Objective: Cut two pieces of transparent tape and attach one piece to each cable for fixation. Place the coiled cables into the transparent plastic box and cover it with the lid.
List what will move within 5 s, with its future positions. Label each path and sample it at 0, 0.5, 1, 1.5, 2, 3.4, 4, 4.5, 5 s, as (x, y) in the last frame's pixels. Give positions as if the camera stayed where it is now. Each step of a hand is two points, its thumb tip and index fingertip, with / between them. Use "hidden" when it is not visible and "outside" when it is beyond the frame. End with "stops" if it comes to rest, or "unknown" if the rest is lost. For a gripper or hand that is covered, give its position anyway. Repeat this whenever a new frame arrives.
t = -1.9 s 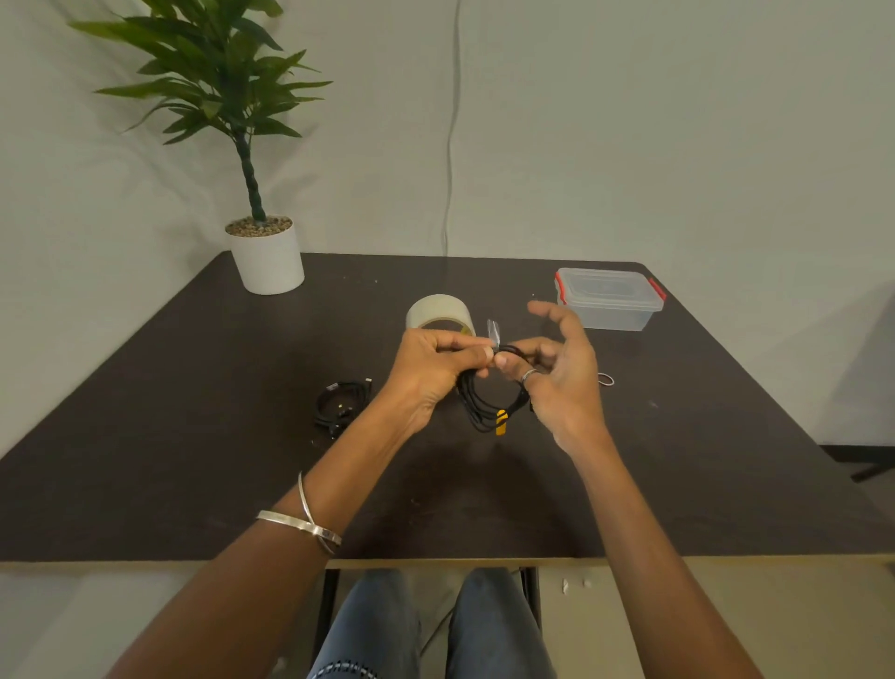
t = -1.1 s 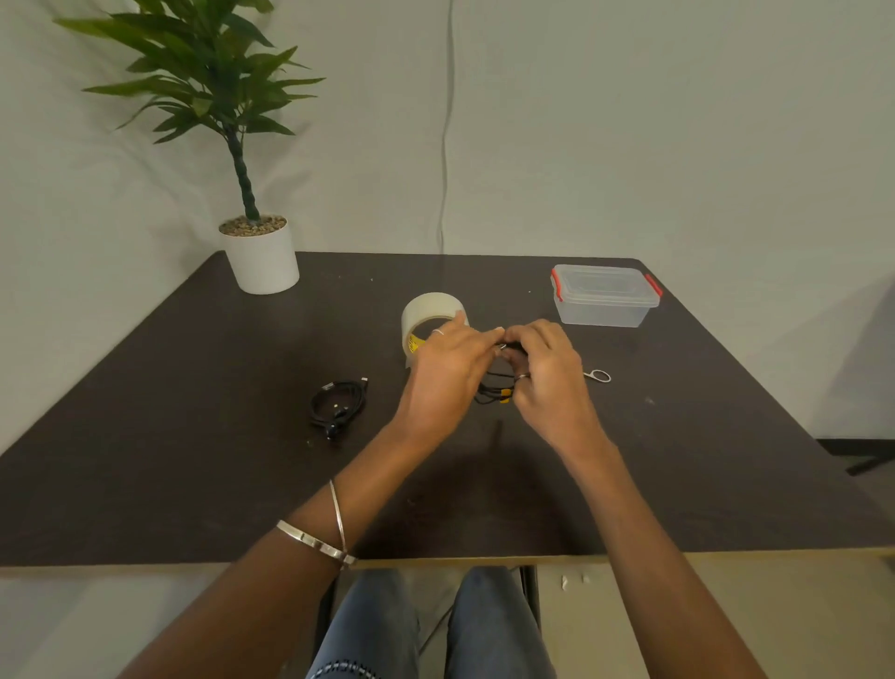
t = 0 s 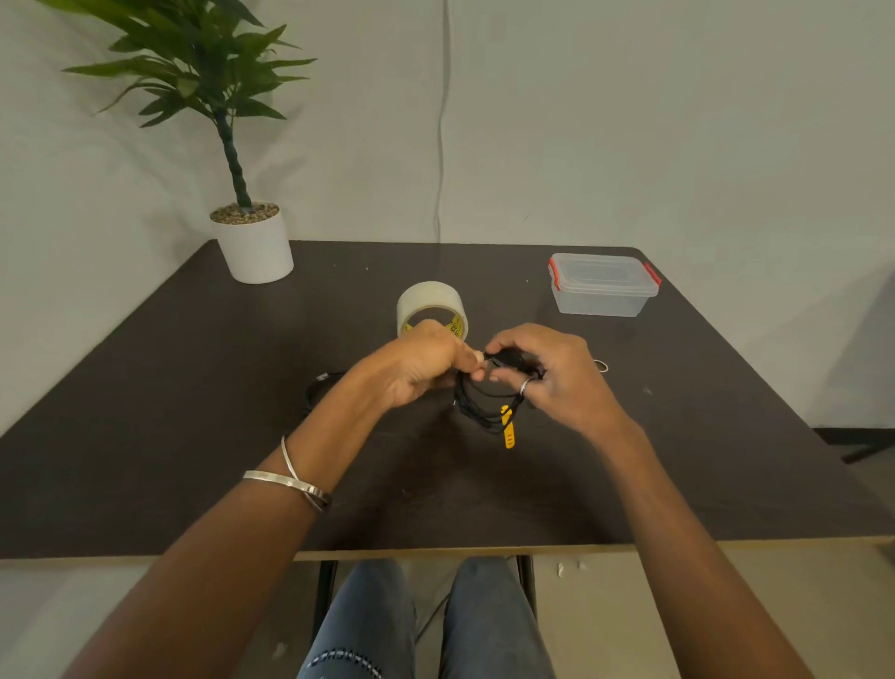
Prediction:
black coiled cable with yellow tie: (495, 393) (498, 397) (498, 402) (505, 397) (490, 394) (465, 416) stops
roll of transparent tape: (432, 311) (432, 311) (432, 311) (432, 311) (432, 311) (428, 319) (627, 327) (672, 374) (675, 368)
left hand: (475, 372)/(483, 376) (488, 371)/(495, 368) (491, 382)/(486, 339) (492, 368)/(477, 342) (478, 365)/(455, 337) (363, 327)/(367, 338) (417, 318)/(420, 330) (482, 324)/(483, 334) (541, 273)/(541, 296)
right hand: (492, 375)/(490, 348) (500, 361)/(494, 351) (497, 372)/(495, 367) (509, 377)/(510, 367) (494, 370)/(489, 357) (439, 306)/(433, 276) (637, 359)/(638, 298) (668, 379)/(671, 355) (629, 266)/(659, 267)

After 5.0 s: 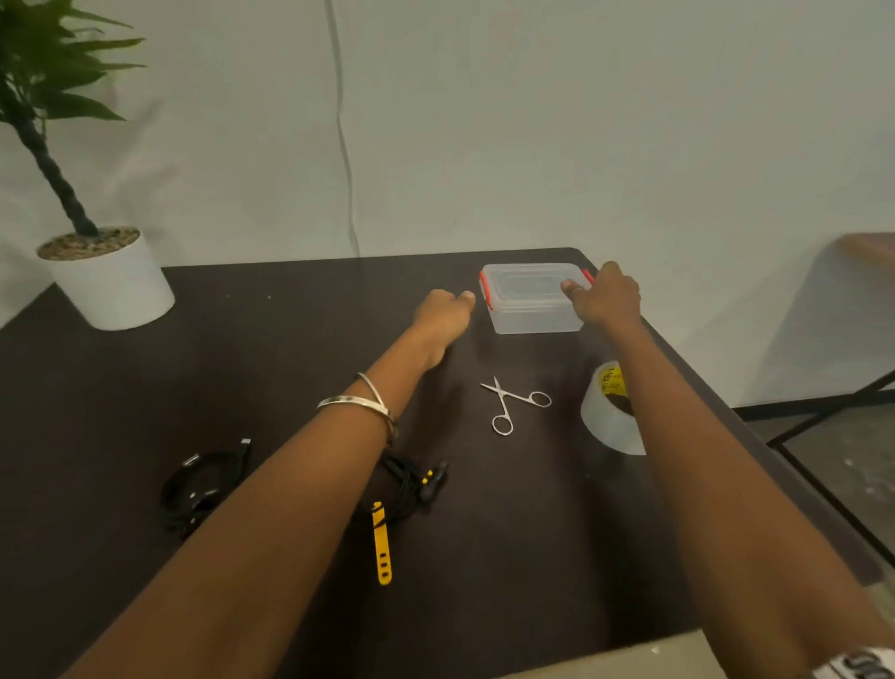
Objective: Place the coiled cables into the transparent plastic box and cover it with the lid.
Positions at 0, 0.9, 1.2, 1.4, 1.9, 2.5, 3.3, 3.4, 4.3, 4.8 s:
black coiled cable with yellow tie: (406, 487) (406, 487) (406, 487) (406, 487) (406, 487) (406, 487) (406, 487) (406, 487) (363, 483) (314, 324)
small black coiled cable: (203, 486) (203, 486) (203, 486) (203, 486) (203, 486) (203, 486) (203, 486) (203, 486) (190, 499) (159, 378)
transparent plastic box with red latches: (537, 308) (347, 364) (325, 395) (324, 394) (330, 392) (322, 394) (327, 383) stops
transparent plastic lid: (536, 284) (336, 334) (309, 370) (306, 371) (308, 370) (286, 370) (426, 340) (424, 348) (361, 398) (361, 398)
left hand: (467, 293)/(469, 321) (272, 323)/(285, 353) (247, 346)/(259, 382) (247, 350)/(258, 378) (233, 356)/(221, 341) (292, 425)/(234, 322) (288, 429)/(249, 333) (289, 429)/(250, 335) (199, 454)/(198, 445) (159, 346)/(152, 326)
right hand: (566, 278)/(598, 276) (372, 356)/(393, 339) (371, 345)/(391, 366) (393, 338)/(394, 364) (418, 355)/(418, 372) (345, 400)/(340, 333) (489, 350)/(477, 344) (490, 348)/(488, 351) (372, 447)/(373, 454) (343, 309)/(349, 304)

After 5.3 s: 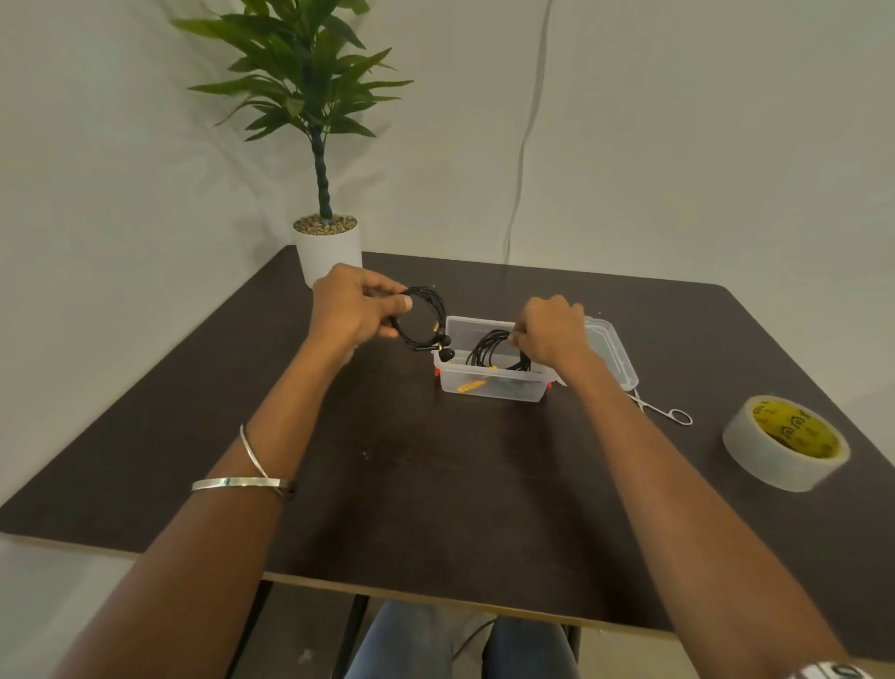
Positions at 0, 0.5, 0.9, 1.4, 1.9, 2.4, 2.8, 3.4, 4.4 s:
small black coiled cable: (421, 319) (453, 330) (489, 345) (486, 354) (478, 355) (478, 355) hidden hidden hidden
transparent plastic lid: (607, 353) (607, 353) (607, 353) (607, 353) (590, 343) (532, 272) (501, 327) (495, 342) (500, 344)
left hand: (410, 300)/(404, 288) (452, 299)/(445, 297) (477, 318)/(461, 324) (473, 344)/(447, 329) (440, 311)/(444, 307) (429, 253)/(446, 292) (442, 309)/(440, 305) (437, 325)/(438, 322) (434, 323)/(439, 352)
right hand: (516, 329)/(521, 327) (513, 328)/(530, 329) (567, 314)/(574, 339) (598, 331)/(602, 340) (582, 365)/(622, 351) (561, 296)/(536, 273) (520, 369)/(523, 318) (528, 361)/(524, 345) (542, 351)/(539, 369)

